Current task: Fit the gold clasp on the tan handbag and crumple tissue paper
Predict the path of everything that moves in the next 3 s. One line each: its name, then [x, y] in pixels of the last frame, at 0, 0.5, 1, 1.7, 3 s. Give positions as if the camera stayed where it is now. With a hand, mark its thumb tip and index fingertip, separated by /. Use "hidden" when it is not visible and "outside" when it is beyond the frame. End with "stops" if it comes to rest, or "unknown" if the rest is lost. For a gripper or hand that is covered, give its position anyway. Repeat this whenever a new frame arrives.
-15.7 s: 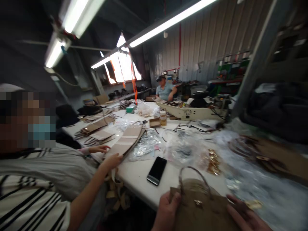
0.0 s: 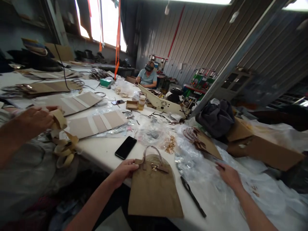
left hand: [140, 166]/[143, 165] [143, 166]/[140, 163] [144, 163]/[144, 159] [137, 164]/[136, 163] [137, 161]/[140, 160]
right hand: [219, 165]/[216, 164] [170, 165]/[167, 162] [150, 174]/[150, 171] [148, 173]/[149, 168] [141, 171]/[137, 170]

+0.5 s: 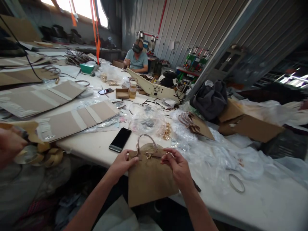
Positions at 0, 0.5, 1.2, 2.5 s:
tan handbag: [150, 175] [147, 178] [148, 179] [147, 180]
left hand: [139, 159]/[136, 155] [140, 155]/[139, 151] [133, 157]/[131, 156] [132, 155]/[136, 152]
right hand: [167, 153]/[164, 151] [147, 166]/[147, 162] [145, 164]/[146, 159] [137, 164]/[133, 164]

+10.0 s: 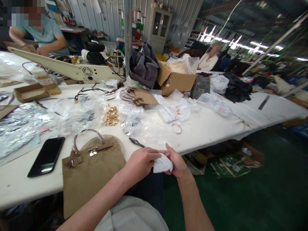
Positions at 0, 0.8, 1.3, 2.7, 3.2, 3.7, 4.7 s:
white tissue paper: [163, 164] [151, 146] [150, 147] [143, 101] [141, 104] [123, 115] [178, 146]
small gold clasp pieces: hidden hidden [161, 149] hidden hidden [159, 114] [159, 114]
left hand: [153, 160]/[161, 161] [148, 141]/[147, 145] [139, 136]/[138, 140] [137, 98]/[137, 99] [136, 107]/[136, 105] [125, 123]/[120, 118] [120, 138]/[137, 145]
right hand: [165, 144]/[154, 157] [158, 146]/[156, 140] [161, 146]/[157, 141] unknown

